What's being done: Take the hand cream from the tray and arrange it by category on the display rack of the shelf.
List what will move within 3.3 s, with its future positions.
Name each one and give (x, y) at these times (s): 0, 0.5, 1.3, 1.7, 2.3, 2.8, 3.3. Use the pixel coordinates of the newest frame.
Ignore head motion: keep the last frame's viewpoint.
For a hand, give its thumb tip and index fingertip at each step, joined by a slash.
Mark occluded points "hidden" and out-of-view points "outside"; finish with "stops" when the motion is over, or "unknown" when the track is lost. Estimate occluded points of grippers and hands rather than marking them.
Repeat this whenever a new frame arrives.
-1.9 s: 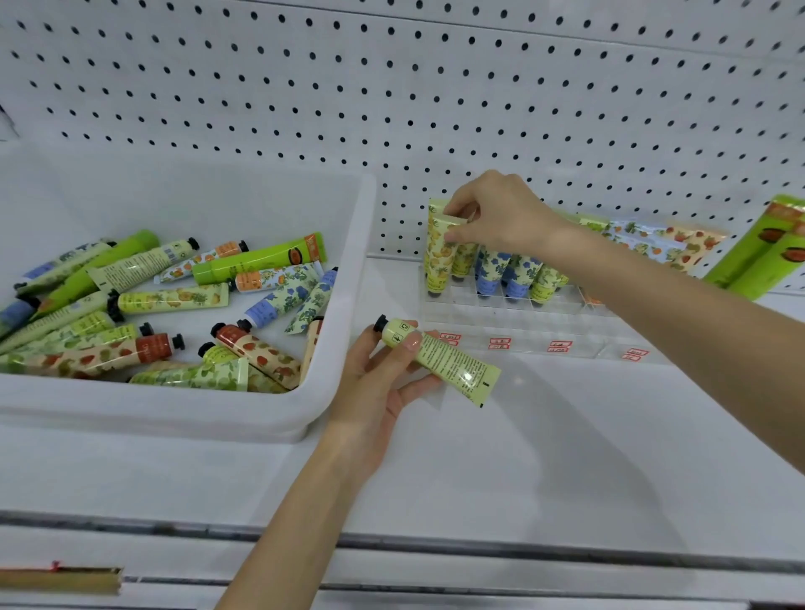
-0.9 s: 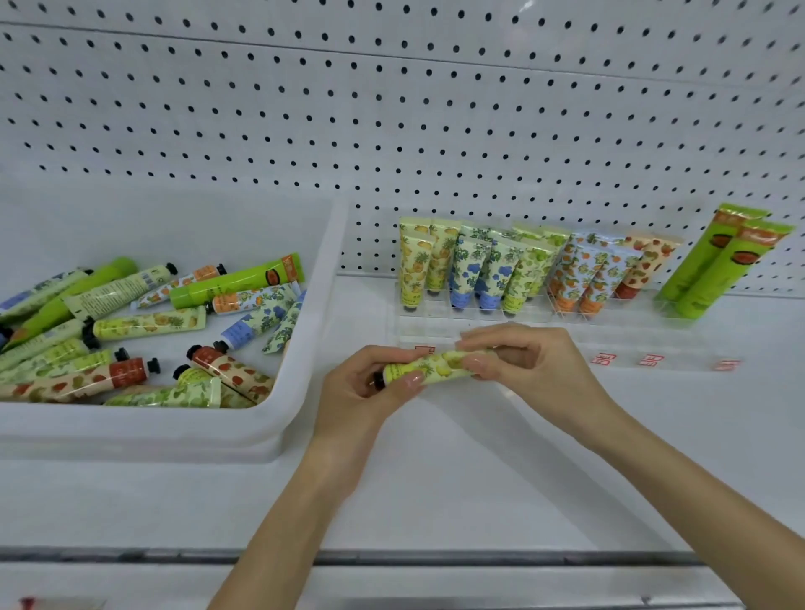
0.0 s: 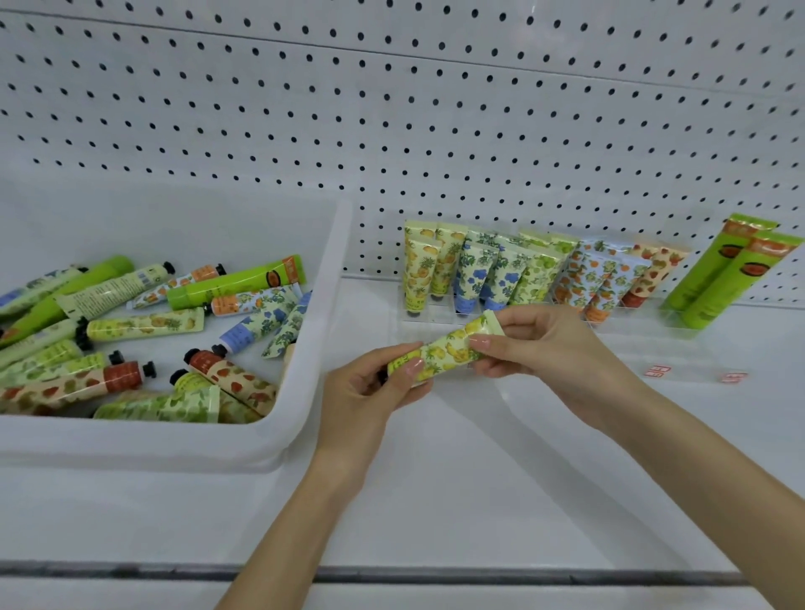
yellow pineapple-print hand cream tube: (445, 352) (450, 264) (445, 270) (446, 272) (446, 275) (446, 275) hidden
left hand: (415, 363)/(422, 344) (423, 355)/(412, 315) (418, 350)/(407, 317) (419, 348)/(406, 316) (429, 353)/(403, 310) (506, 538)/(463, 372) unknown
right hand: (469, 344)/(465, 335) (449, 246)/(464, 230) (443, 255)/(455, 235) (442, 258)/(455, 239) (461, 252)/(458, 210) (491, 358)/(491, 281) outside/(39, 370)

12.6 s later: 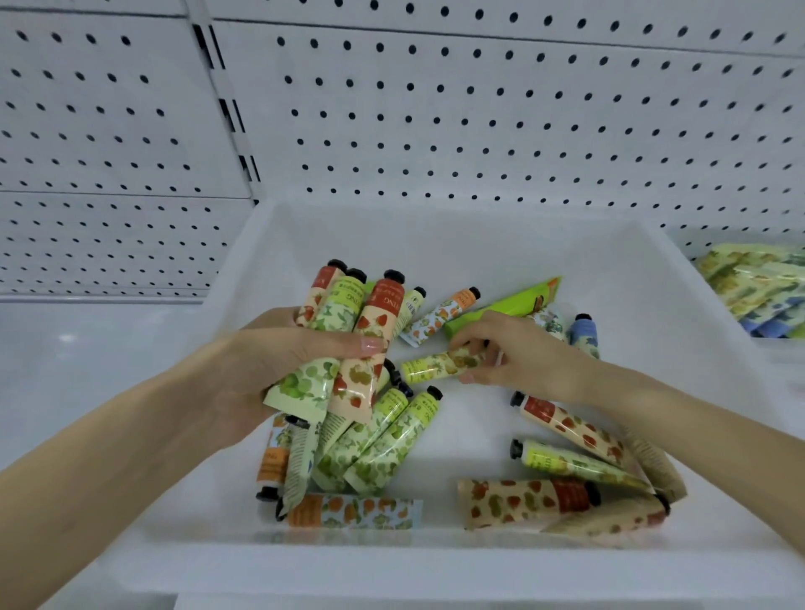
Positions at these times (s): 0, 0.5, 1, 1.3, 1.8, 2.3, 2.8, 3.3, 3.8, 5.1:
yellow pineapple-print hand cream tube: (440, 365) (449, 379) (477, 342) (556, 302) outside outside outside (749, 323) (743, 322) (747, 329)
red strawberry-print hand cream tube: hidden hidden (378, 350) (398, 340) outside outside outside (796, 447) outside outside
green fruit-print hand cream tube: hidden hidden (336, 347) (347, 335) outside outside outside (751, 449) (760, 452) outside
red strawberry-print hand cream tube: hidden hidden (324, 295) (335, 272) outside outside (783, 427) (724, 413) (731, 416) outside
right hand: (456, 375)/(447, 350) (460, 395)/(465, 365) (479, 334)/(479, 328) (577, 287)/(568, 271) outside outside outside (776, 306)/(772, 284) (772, 307)/(767, 286) outside

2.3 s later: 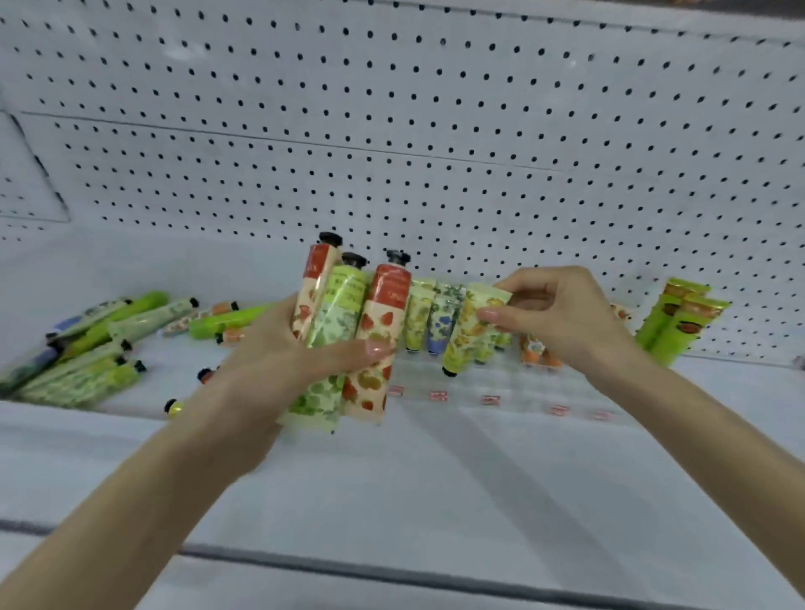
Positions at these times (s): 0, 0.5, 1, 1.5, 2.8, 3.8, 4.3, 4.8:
yellow pineapple-print hand cream tube: (472, 328) (423, 322) (394, 330) stops
red strawberry-print hand cream tube: (379, 337) (369, 408) (356, 411) (355, 410) (412, 429) (664, 380) (615, 331) (592, 341)
green fruit-print hand cream tube: (330, 342) (340, 412) (329, 413) (329, 413) (379, 429) (550, 426) (554, 418) (553, 418)
red strawberry-print hand cream tube: (312, 291) (321, 385) (313, 383) (313, 383) (363, 394) (531, 391) stops
left hand: (408, 375)/(382, 327) (380, 420)/(357, 384) (362, 411)/(340, 376) (366, 409)/(349, 382) (415, 438)/(411, 403) (567, 397)/(568, 401) stops
right hand: (476, 316)/(483, 307) (432, 304)/(439, 290) (393, 314)/(405, 301) (393, 315)/(403, 302) (419, 396)/(416, 401) (659, 385)/(664, 379) (612, 330)/(623, 322) (587, 343)/(595, 335)

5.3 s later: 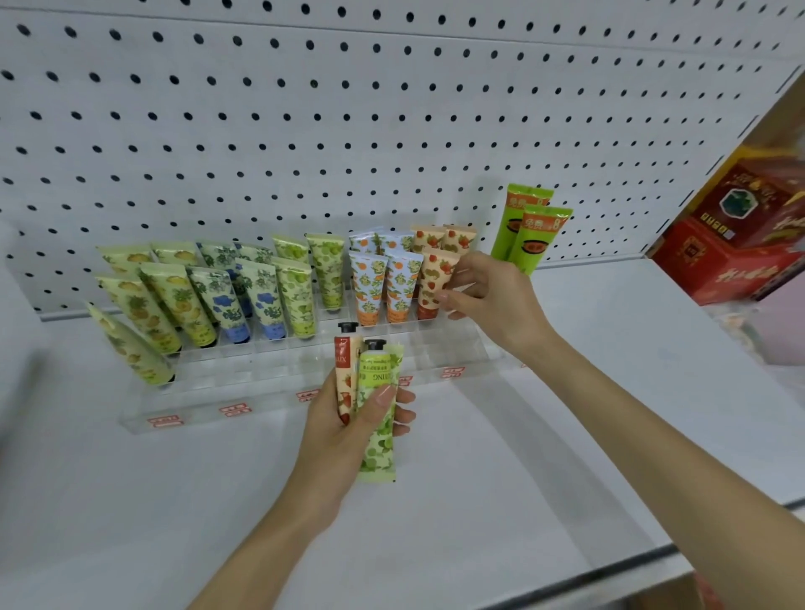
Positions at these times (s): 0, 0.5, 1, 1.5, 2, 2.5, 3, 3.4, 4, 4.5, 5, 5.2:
green fruit-print hand cream tube: (375, 410) (373, 418) (278, 444) (198, 440) (352, 346) (332, 303) (334, 289) (339, 293) (327, 295) (330, 285) stops
green fruit-print hand cream tube: hidden hidden (254, 467) (145, 489) (207, 448) (208, 441) (213, 435) (213, 437) (213, 432) (212, 445) (239, 421) (312, 327)
red strawberry-print hand cream tube: (346, 375) (341, 381) (214, 429) (88, 452) (151, 426) (158, 420) (165, 414) (168, 414) (167, 412) (170, 423) (173, 419) (179, 423)
left hand: (390, 388)/(395, 373) (390, 396)/(393, 372) (256, 452)/(287, 413) (145, 460)/(165, 438) (200, 446)/(214, 420) (194, 443)/(224, 409) (198, 433)/(226, 403) (202, 434)/(228, 408) (204, 425)/(227, 402) (213, 444)/(232, 414) (202, 432)/(235, 421) (203, 423)/(236, 417)
right hand: (436, 293)/(443, 276) (377, 361)/(383, 361) (282, 384)/(289, 380) (187, 411)/(189, 435) (336, 356)/(355, 333) (336, 304)/(365, 303) (331, 285)/(359, 276) (325, 289)/(358, 265) (323, 291)/(329, 282) (198, 395)/(219, 385) (241, 405)/(248, 395) (316, 314)/(334, 306)

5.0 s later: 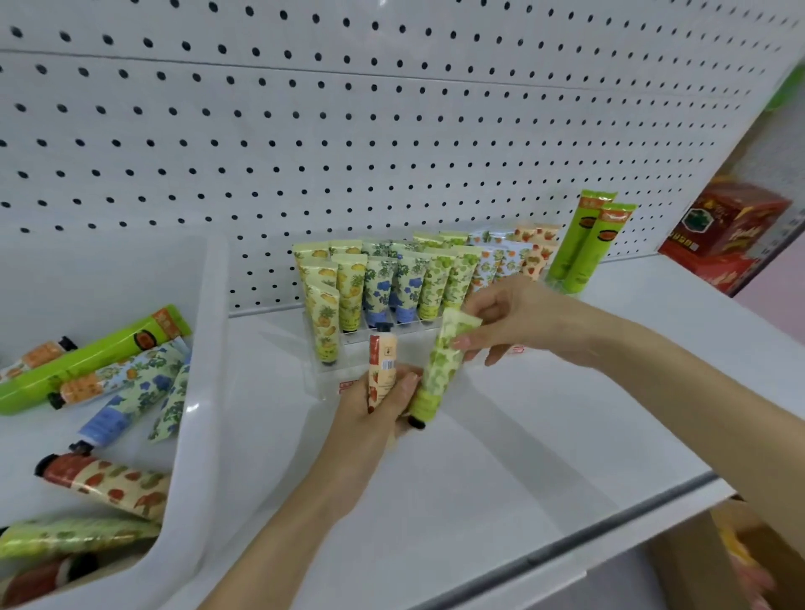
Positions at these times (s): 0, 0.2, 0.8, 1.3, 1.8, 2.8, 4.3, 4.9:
green fruit-print hand cream tube: (441, 366) (483, 292) (471, 295) stops
red strawberry-print hand cream tube: (381, 372) (379, 379) (384, 375) (383, 377) (392, 388) (506, 351) (554, 267) (573, 264)
left hand: (415, 376)/(425, 373) (407, 373)/(420, 372) (408, 378)/(422, 377) (401, 365)/(424, 376) (388, 361)/(429, 377) (481, 362)/(478, 349) (553, 343)/(522, 333) (580, 346)/(537, 320)
right hand: (452, 348)/(451, 342) (497, 278)/(498, 276) (469, 286)/(479, 265) (467, 284)/(479, 256) (466, 319)/(461, 322) (530, 342)/(526, 346) (555, 268)/(558, 261) (600, 303)/(592, 270)

